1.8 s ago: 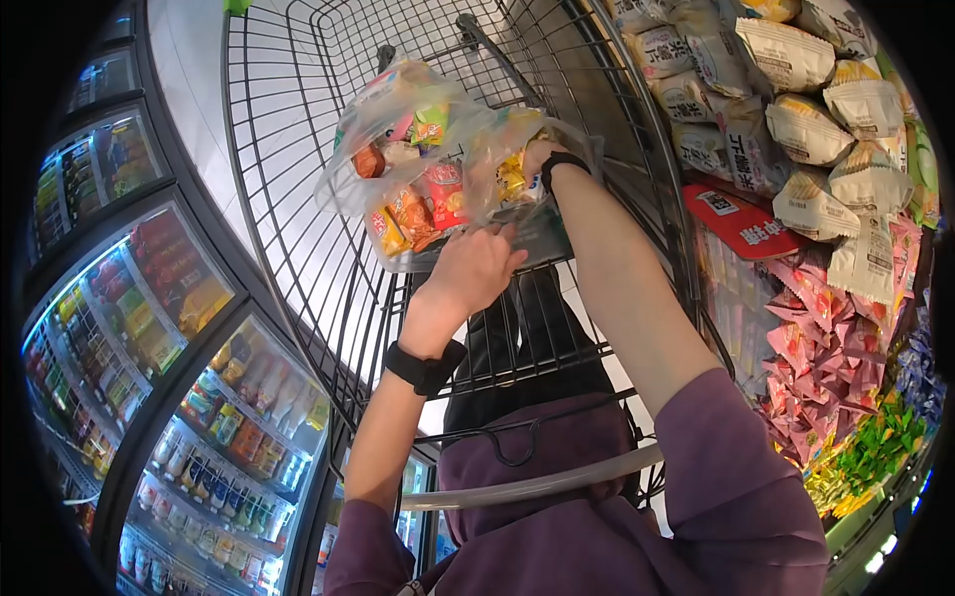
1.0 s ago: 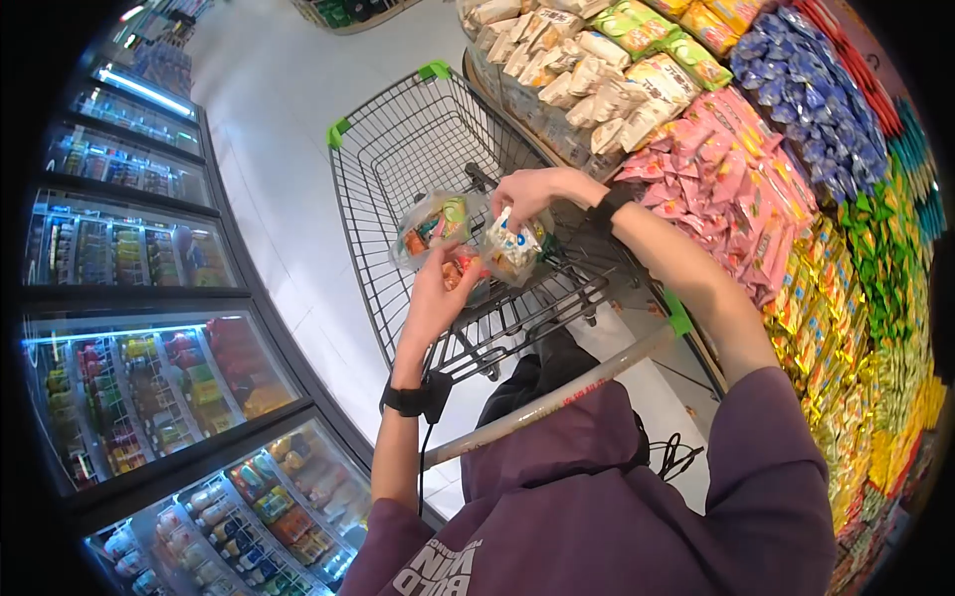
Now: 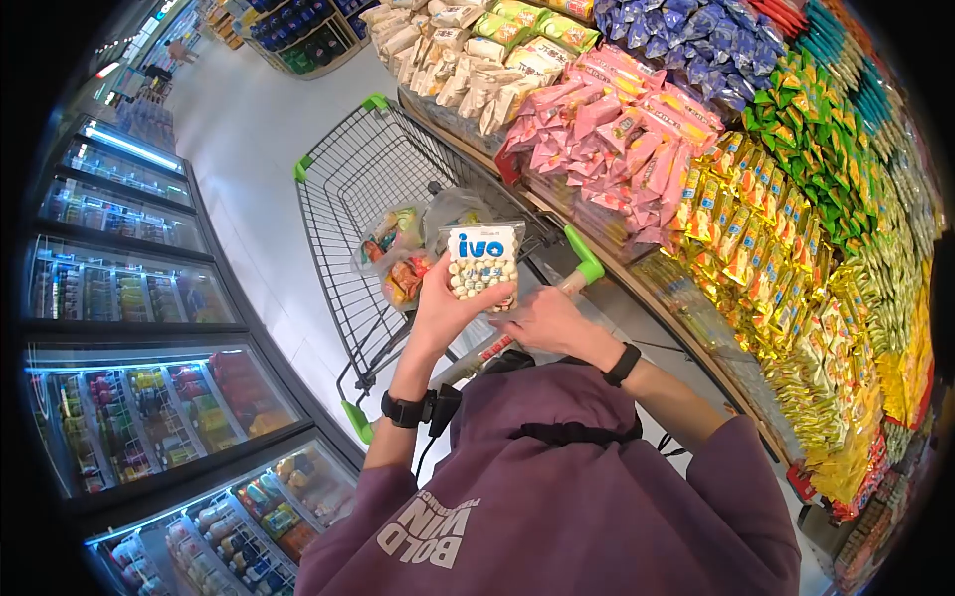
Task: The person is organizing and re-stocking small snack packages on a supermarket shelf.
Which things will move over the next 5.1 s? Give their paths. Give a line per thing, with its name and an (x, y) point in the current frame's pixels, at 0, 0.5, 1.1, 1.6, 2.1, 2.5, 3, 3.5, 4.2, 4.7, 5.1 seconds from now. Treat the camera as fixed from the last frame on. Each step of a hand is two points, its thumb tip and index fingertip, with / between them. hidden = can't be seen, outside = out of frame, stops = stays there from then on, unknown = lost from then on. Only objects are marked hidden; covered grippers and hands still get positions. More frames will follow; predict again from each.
clear ivo packet of white ball biscuits: (483, 267) (594, 274) (699, 312) (733, 326) (750, 355) (753, 355) (765, 353) (767, 330) (773, 346) (785, 332) (783, 344)
wire shopping cart with green corners: (415, 246) (433, 258) (455, 269) (463, 289) (462, 297) stops
left hand: (507, 286)/(490, 255) (620, 300)/(600, 266) (713, 328)/(700, 302) (742, 341)/(735, 315) (741, 369)/(733, 339) (737, 366)/(733, 335) (728, 345)/(719, 346) (735, 346)/(724, 344) (759, 355)/(754, 330) (773, 355)/(769, 322) (764, 359)/(770, 326)
right hand: (497, 327)/(525, 325) (554, 384)/(554, 350) (601, 396)/(595, 371) (632, 409)/(629, 373) (775, 367)/(785, 359) (788, 325)/(783, 322) (803, 318)/(794, 319) (802, 317)/(790, 314) (807, 319)/(795, 320) (798, 345)/(792, 318) (793, 358)/(799, 336)

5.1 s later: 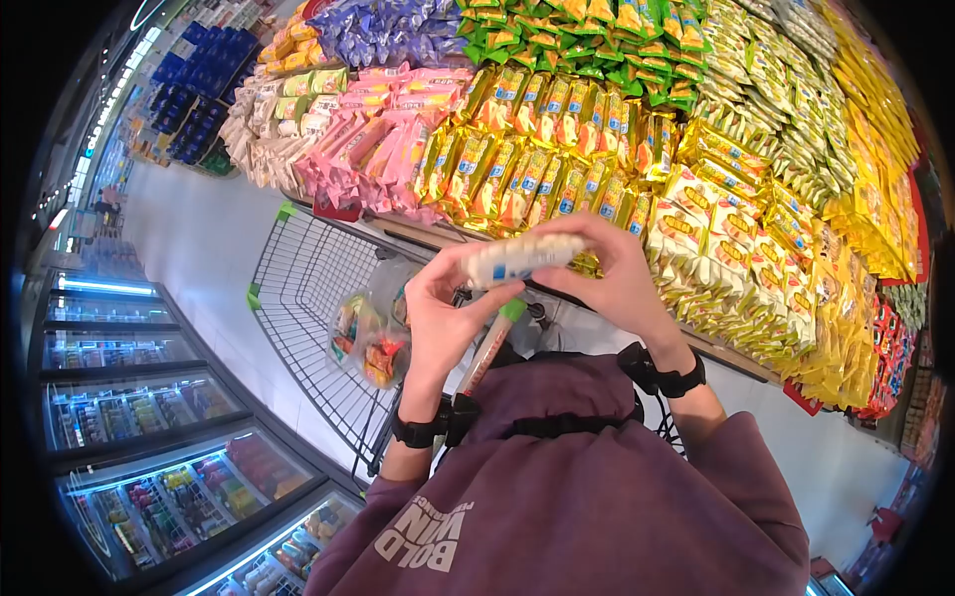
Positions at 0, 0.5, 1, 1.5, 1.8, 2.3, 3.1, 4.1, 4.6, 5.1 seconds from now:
clear ivo packet of white ball biscuits: (521, 259) (512, 261) (508, 214) (513, 234) (521, 246) (524, 250) (395, 367) (808, 251) (842, 81) outside
left hand: (511, 287)/(498, 248) (517, 292)/(505, 258) (491, 266)/(481, 234) (502, 272)/(490, 237) (503, 278)/(485, 239) (499, 286)/(481, 245) (386, 375)/(401, 369) (782, 229)/(769, 194) (841, 69)/(824, 64) outside
right hand: (541, 270)/(536, 239) (534, 273)/(541, 218) (509, 277)/(524, 213) (525, 268)/(520, 222) (515, 284)/(510, 235) (525, 284)/(527, 236) (435, 384)/(437, 341) (838, 295)/(863, 217) (860, 117)/(852, 62) outside

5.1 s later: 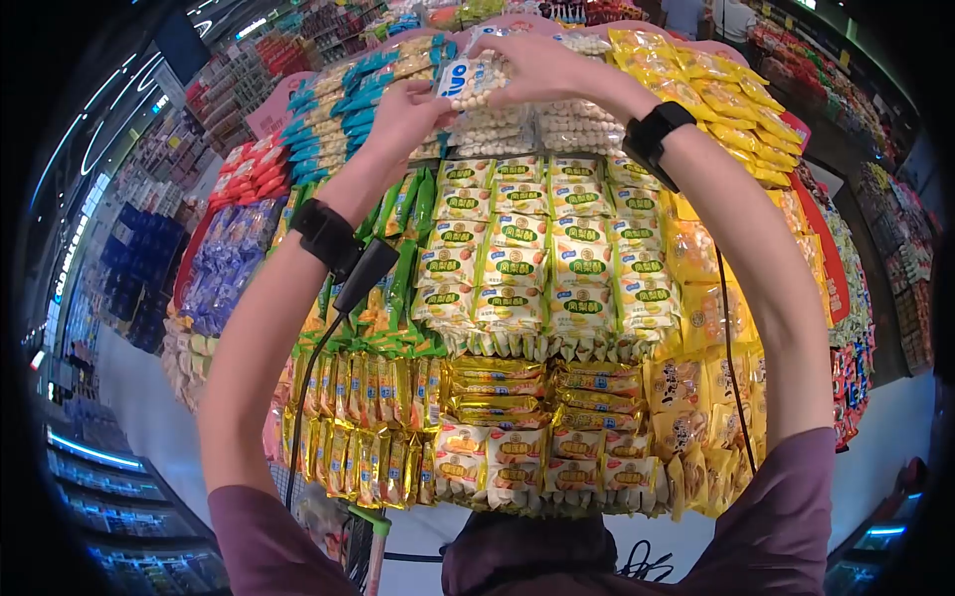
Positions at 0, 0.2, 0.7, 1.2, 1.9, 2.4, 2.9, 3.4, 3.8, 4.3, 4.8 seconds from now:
clear ivo packet of white ball biscuits: (473, 80) (478, 84) (491, 113) (485, 92) (478, 80) (449, 105) hidden hidden hidden hidden hidden
left hand: (452, 99)/(438, 90) (462, 102)/(457, 62) (470, 117)/(471, 90) (471, 119)/(463, 92) (440, 117)/(443, 110) (382, 174)/(380, 161) (267, 578)/(257, 565) outside (300, 585)/(299, 575) (319, 516)/(321, 512) (321, 519)/(323, 515)
right hand: (494, 102)/(477, 58) (489, 102)/(474, 66) (496, 103)/(486, 82) (495, 114)/(480, 72) (497, 93)/(503, 67) (458, 96)/(453, 56) (276, 513)/(254, 510) (354, 577)/(341, 561) (288, 547)/(288, 540) (324, 500)/(331, 499) (372, 498)/(376, 491)

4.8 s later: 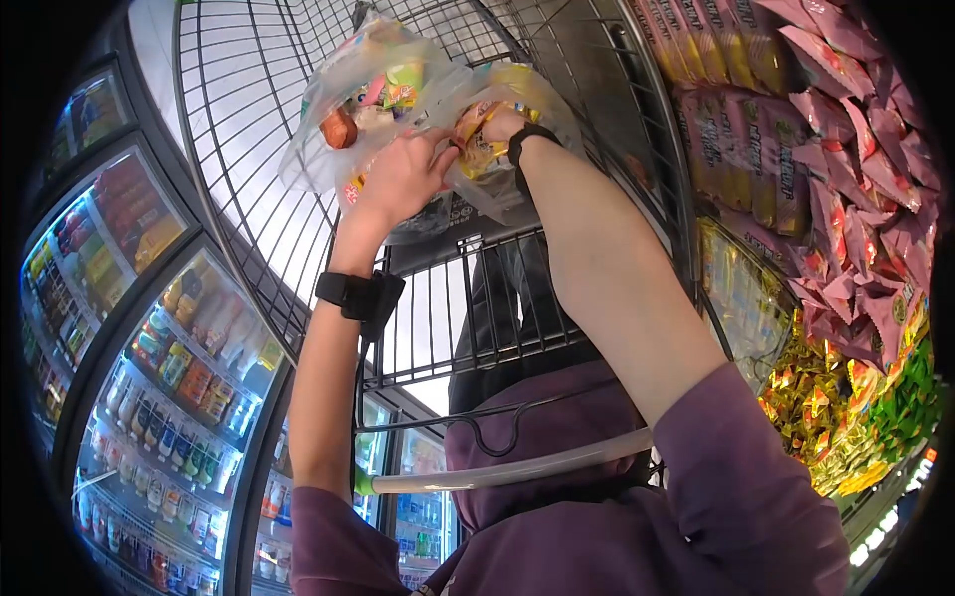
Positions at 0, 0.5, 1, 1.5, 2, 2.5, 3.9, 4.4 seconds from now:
yellow packet of mini pancake crackers: (504, 122) (518, 187) (561, 500) (641, 571) (737, 545) (748, 534) (765, 533) (764, 529)
left hand: (456, 152)/(454, 137) (437, 205)/(430, 185) outside (626, 573)/(648, 560) (738, 548)/(740, 542) (753, 538)/(750, 534) (757, 542)/(775, 524) (747, 536)/(765, 525)
right hand: (485, 125)/(491, 115) (477, 123)/(483, 128) (576, 533)/(596, 476) (670, 579)/(673, 561) (758, 544)/(756, 537) (769, 529)/(765, 524) (773, 533)/(769, 529) (764, 535)/(780, 518)

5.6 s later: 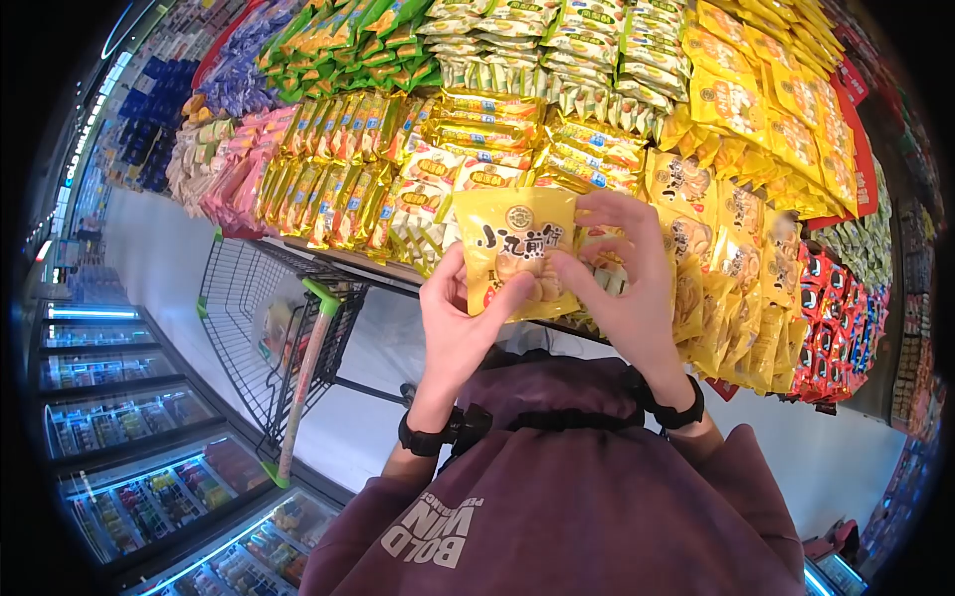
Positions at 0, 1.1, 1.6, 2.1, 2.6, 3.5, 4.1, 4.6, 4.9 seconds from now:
yellow packet of mini pancake crackers: (516, 252) (555, 263) (542, 238) (502, 246) (499, 254) (486, 352) (489, 412) (728, 396) (789, 360)
left hand: (527, 278)/(506, 243) (553, 299)/(528, 257) (514, 273)/(480, 219) (472, 274)/(510, 231) (432, 279)/(493, 239) (479, 383)/(455, 343) (470, 395)/(482, 379) (696, 398)/(704, 371) (761, 366)/(769, 336)
right hand: (559, 262)/(588, 203) (571, 267)/(552, 222) (562, 267)/(584, 219) (525, 318)/(527, 272) (517, 330)/(511, 308) (476, 383)/(482, 338) (503, 445)/(523, 386) (738, 415)/(756, 377) (807, 373)/(809, 313)

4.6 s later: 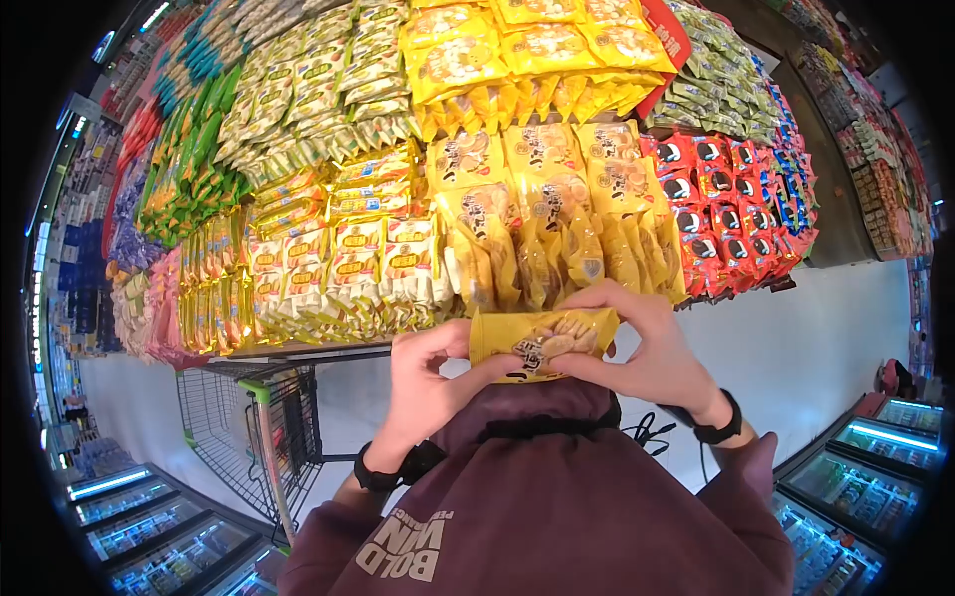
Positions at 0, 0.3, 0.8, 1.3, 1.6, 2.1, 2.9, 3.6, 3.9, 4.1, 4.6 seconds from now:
yellow packet of mini pancake crackers: (540, 344) (595, 272) (582, 259) (485, 169) (475, 174) (481, 186) stops
left hand: (508, 359)/(501, 330) (558, 297)/(560, 260) (552, 290)/(543, 253) (464, 179)/(448, 155) (445, 182)/(433, 160) (455, 182)/(439, 153) (471, 196)/(455, 157) (466, 198)/(451, 160) (463, 204)/(454, 160) (457, 213)/(451, 160) (453, 204)/(456, 157)
right hand: (555, 361)/(563, 310) (615, 276)/(599, 208) (603, 270)/(569, 208) (504, 178)/(495, 137) (490, 180)/(480, 143) (490, 195)/(481, 161) (497, 210)/(476, 166) (506, 221)/(482, 167) (511, 225)/(482, 169) (513, 220)/(476, 168) (518, 206)/(485, 158)

